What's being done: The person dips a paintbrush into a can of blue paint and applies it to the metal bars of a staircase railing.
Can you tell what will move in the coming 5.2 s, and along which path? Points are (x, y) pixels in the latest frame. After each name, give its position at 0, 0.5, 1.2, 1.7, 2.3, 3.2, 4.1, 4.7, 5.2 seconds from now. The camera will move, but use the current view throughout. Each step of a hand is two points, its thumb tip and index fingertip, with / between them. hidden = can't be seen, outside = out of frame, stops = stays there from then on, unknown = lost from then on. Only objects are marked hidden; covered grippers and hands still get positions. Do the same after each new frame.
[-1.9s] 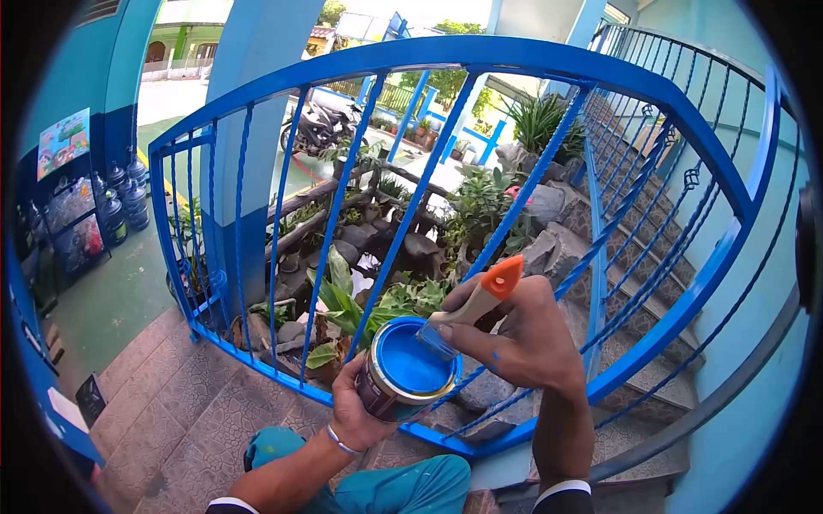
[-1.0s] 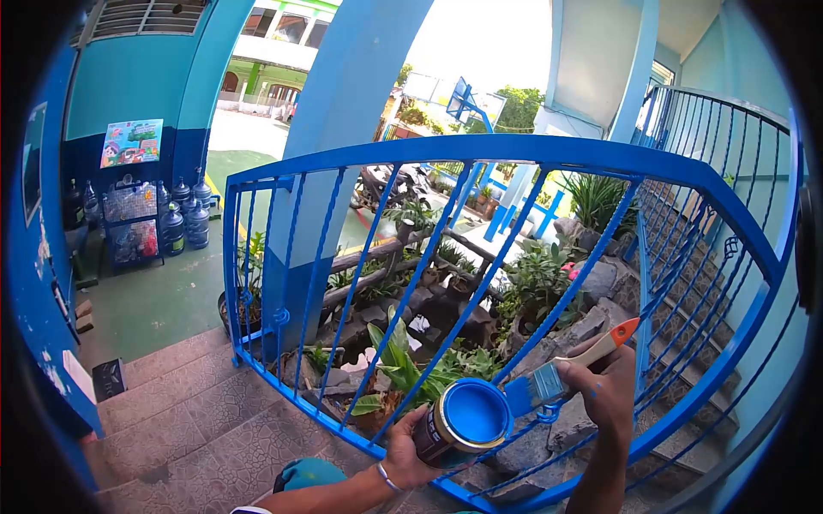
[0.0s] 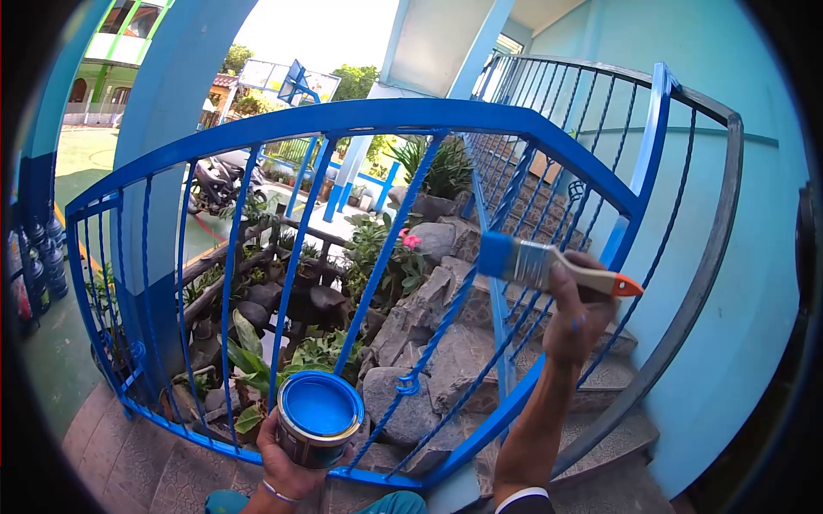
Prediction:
open can of blue paint: (318, 419) (312, 417) (307, 414) (304, 414) (301, 413) stops
paintbrush with orange-tipped handle: (558, 267) (595, 180) (553, 208) (535, 238) (508, 301) (548, 284) (442, 389) (434, 424) (442, 421)
right hand: (558, 268)/(569, 251) (597, 167)/(599, 166) (537, 197)/(548, 188) (521, 229)/(532, 221) (495, 290)/(510, 286) (528, 280)/(545, 273) (434, 390)/(439, 386) (422, 423)/(432, 416) (431, 421)/(442, 418)

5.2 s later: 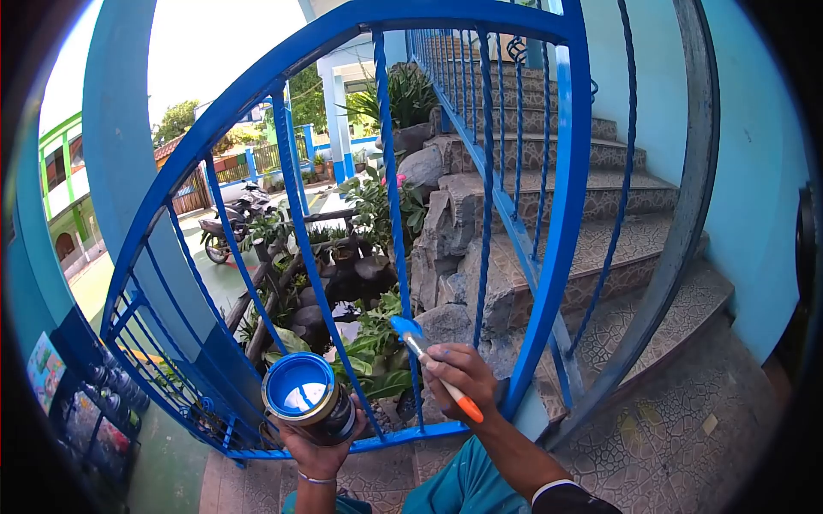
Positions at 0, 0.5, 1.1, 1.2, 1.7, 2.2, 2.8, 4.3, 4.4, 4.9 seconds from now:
open can of blue paint: (307, 398) (317, 398) (329, 396) (329, 396) (320, 399) stops
paintbrush with orange-tipped handle: (435, 368) (415, 316) (353, 224) (335, 265) (313, 252) (346, 256) (317, 200) (359, 178) (330, 223) (331, 218)
left hand: (278, 403)/(323, 383) (281, 405)/(318, 380) (285, 407)/(316, 382) (284, 407)/(315, 382) (284, 406)/(304, 386) (283, 406)/(302, 386) (284, 407)/(314, 381) stops
right hand: (426, 369)/(429, 365) (396, 324)/(398, 309) (344, 242)/(340, 225) (330, 276)/(328, 262) (309, 262)/(315, 251) (348, 270)/(356, 259) (317, 215)/(311, 193) (379, 199)/(352, 206) (346, 232)/(322, 244) (335, 240)/(339, 223)

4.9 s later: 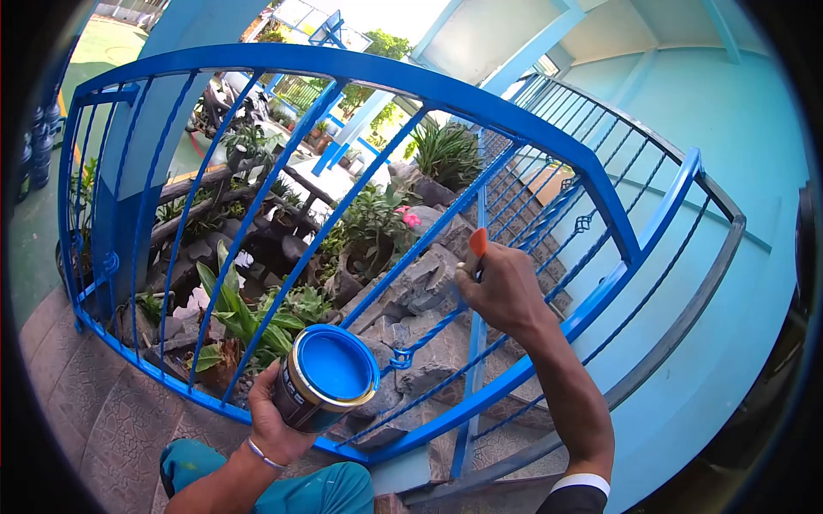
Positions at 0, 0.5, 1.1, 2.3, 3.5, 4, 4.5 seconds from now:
paintbrush with orange-tipped handle: (473, 257) (520, 230) (531, 202) (581, 163) (571, 205) (573, 217) (555, 311)
right hand: (463, 273)/(474, 264) (510, 238)/(514, 223) (519, 207)/(534, 195) (572, 157)/(580, 151) (574, 193)/(562, 188) (574, 217)/(567, 206) (539, 312)/(548, 299)

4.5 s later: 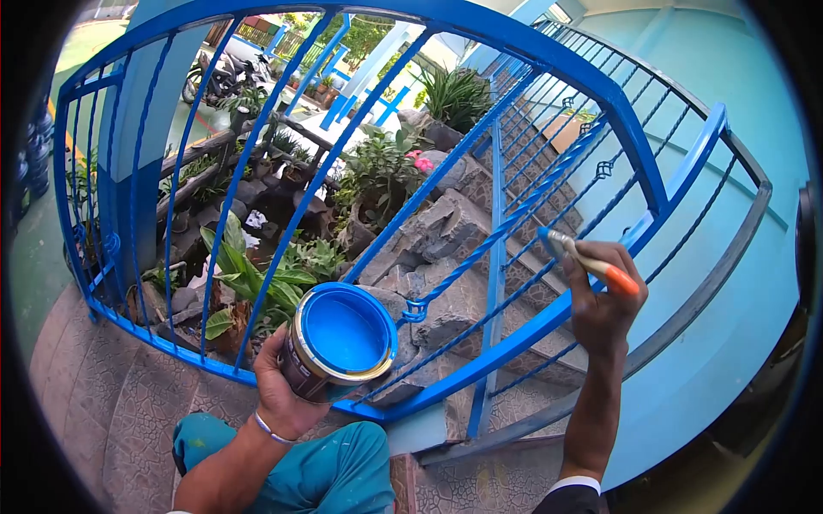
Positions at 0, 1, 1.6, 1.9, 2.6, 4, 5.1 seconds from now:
open can of blue paint: (337, 342) (355, 354) stops
paintbrush with orange-tipped handle: (586, 261) (450, 299) (486, 301) (491, 307) (663, 219) (643, 189) (601, 259)
left hand: (273, 325)/(319, 313) (306, 335)/(346, 325) (308, 333)/(345, 324) (309, 332)/(348, 325) (302, 333)/(346, 328) (297, 331)/(338, 323) (295, 328)/(333, 320)
right hand: (568, 261)/(578, 246) (426, 308)/(431, 295) (476, 295)/(481, 288) (492, 294)/(497, 286) (667, 208)/(668, 210) (637, 193)/(637, 181) (603, 259)/(594, 248)

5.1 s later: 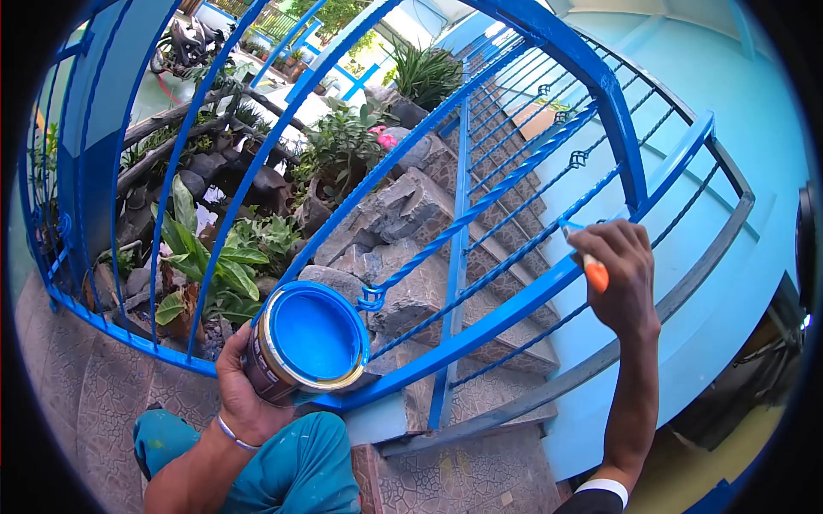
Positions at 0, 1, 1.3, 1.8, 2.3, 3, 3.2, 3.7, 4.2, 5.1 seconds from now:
open can of blue paint: (306, 343) (305, 340) (306, 340) (303, 339) (302, 338) (295, 332) (293, 331) (285, 325) stops
paintbrush with orange-tipped handle: (583, 254) (541, 255) (525, 275) (486, 291) (481, 308) (489, 256) (488, 256) (439, 336) (437, 363) (388, 359)
left hand: (238, 322)/(281, 311) (243, 322)/(279, 312) (238, 320)/(278, 313) (238, 320)/(279, 311) (234, 319)/(276, 309) (231, 316)/(266, 305) (228, 316)/(264, 305) (220, 299)/(250, 300) (219, 297)/(246, 301) (214, 313)/(250, 303)
right hand: (585, 254)/(576, 242) (542, 260)/(535, 244) (525, 276)/(519, 261) (492, 284)/(484, 273) (482, 306)/(473, 288) (503, 249)/(498, 238) (506, 248)/(503, 241) (439, 334)/(431, 319) (432, 361)/(424, 345) (396, 358)/(392, 354)

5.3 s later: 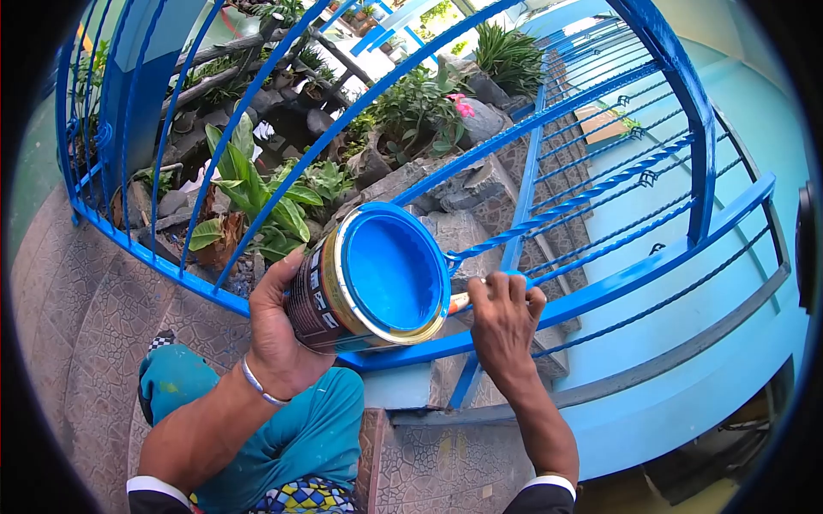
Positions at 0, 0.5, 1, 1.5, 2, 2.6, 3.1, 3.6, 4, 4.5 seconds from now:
open can of blue paint: (370, 278) (369, 277) (367, 278) (368, 280) (366, 289) (357, 305) (347, 301) (345, 297) stops
paintbrush with orange-tipped handle: (471, 297) (474, 288) (476, 297) (509, 277) (551, 262) (468, 312) (478, 301) (409, 340) (382, 354) (350, 359)
left hand: (286, 252)/(336, 247) (285, 250)/(335, 245) (286, 251)/(336, 245) (283, 255)/(335, 249) (281, 263)/(331, 256) (271, 273)/(322, 267) (266, 273)/(318, 266) (258, 270)/(311, 255) (271, 267)/(317, 257) (280, 266)/(322, 258)
right hand: (479, 298)/(478, 293) (479, 290)/(477, 286) (478, 302)/(478, 299) (520, 279)/(518, 274) (568, 266)/(557, 253) (445, 330)/(445, 328) (449, 316)/(445, 310) (416, 340)/(412, 337) (393, 348)/(387, 344) (370, 355)/(354, 340)

